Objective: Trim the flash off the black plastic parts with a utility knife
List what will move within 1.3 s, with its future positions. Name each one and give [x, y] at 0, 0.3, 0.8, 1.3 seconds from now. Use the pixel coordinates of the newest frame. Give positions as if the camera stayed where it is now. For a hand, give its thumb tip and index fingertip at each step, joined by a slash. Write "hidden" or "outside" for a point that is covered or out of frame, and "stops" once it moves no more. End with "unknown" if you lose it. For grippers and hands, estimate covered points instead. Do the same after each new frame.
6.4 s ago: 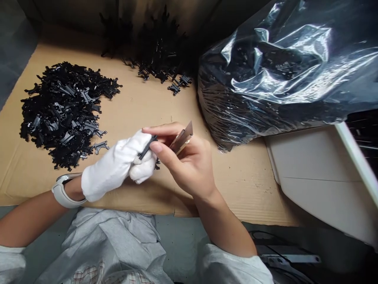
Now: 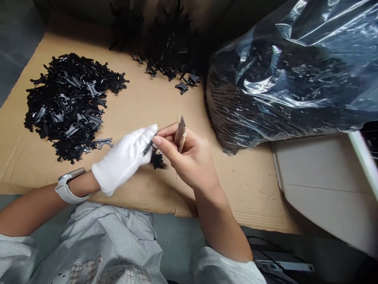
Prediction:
utility knife: [180, 136] [186, 133] [117, 141] [177, 133]
black plastic part: [149, 146] [161, 141] hidden hidden
black plastic part: [105, 143] [105, 143] [103, 143] [135, 121]
right hand: [151, 139]/[156, 146] [162, 132]/[168, 143] [110, 146]/[109, 140] [136, 128]/[158, 128]

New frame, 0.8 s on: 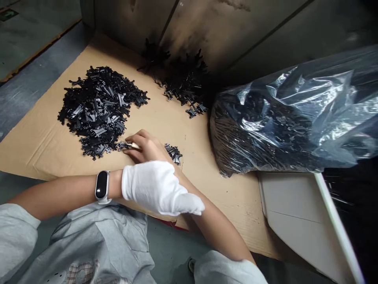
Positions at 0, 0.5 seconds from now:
utility knife: [133, 147] [205, 150]
black plastic part: [123, 146] [181, 136]
left hand: [188, 210]/[185, 199] [172, 125]/[171, 126]
right hand: [127, 150]/[126, 144] [174, 140]/[185, 143]

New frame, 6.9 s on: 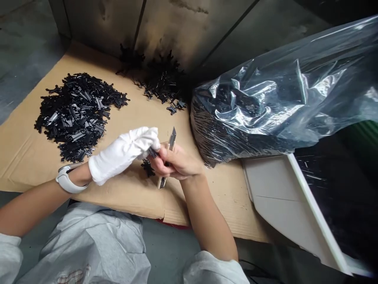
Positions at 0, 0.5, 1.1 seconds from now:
utility knife: [168, 156] [181, 145] [158, 151]
black plastic part: [153, 151] [159, 149] [150, 144]
left hand: [157, 137]/[156, 148] [159, 144]/[150, 157] [148, 133]/[139, 164]
right hand: [159, 147]/[161, 166] [162, 133]/[158, 141] [154, 153]/[145, 125]

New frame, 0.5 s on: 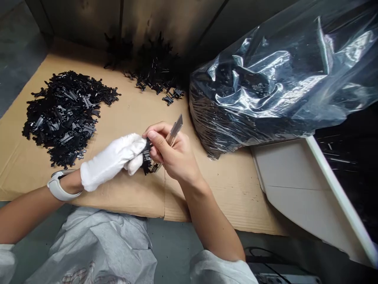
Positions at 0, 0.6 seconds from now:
utility knife: [170, 140] [143, 149]
black plastic part: [147, 146] [136, 141]
left hand: [148, 140]/[139, 155] [134, 130]/[126, 164]
right hand: [146, 129]/[146, 138] [139, 151]/[128, 121]

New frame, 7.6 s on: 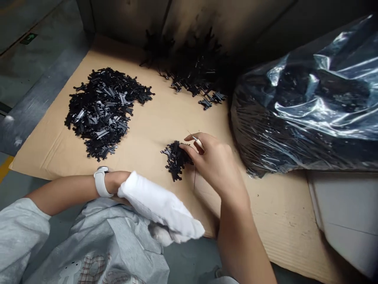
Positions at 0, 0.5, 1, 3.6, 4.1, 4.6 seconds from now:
utility knife: [198, 143] [127, 147] [222, 148] [186, 162] [216, 155] [232, 146]
black plastic part: hidden [121, 139] [186, 128] [179, 156] [182, 155] [198, 147]
right hand: [177, 145]/[179, 145] [125, 144]/[121, 141] [187, 132]/[194, 139] [183, 163]/[169, 141] [190, 148]/[179, 148] [202, 137]/[201, 148]

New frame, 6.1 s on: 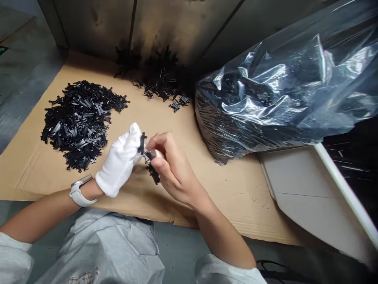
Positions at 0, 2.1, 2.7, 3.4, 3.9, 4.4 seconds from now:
utility knife: [155, 155] [175, 142] [175, 144] [104, 127] [133, 120] [166, 122]
black plastic part: [142, 144] [143, 151] [158, 151] hidden hidden hidden
black plastic part: hidden hidden hidden hidden [118, 127] [139, 125]
right hand: [147, 153]/[146, 151] [158, 139]/[141, 144] [159, 148]/[161, 152] [100, 141]/[106, 140] [124, 130]/[124, 133] [147, 122]/[140, 125]

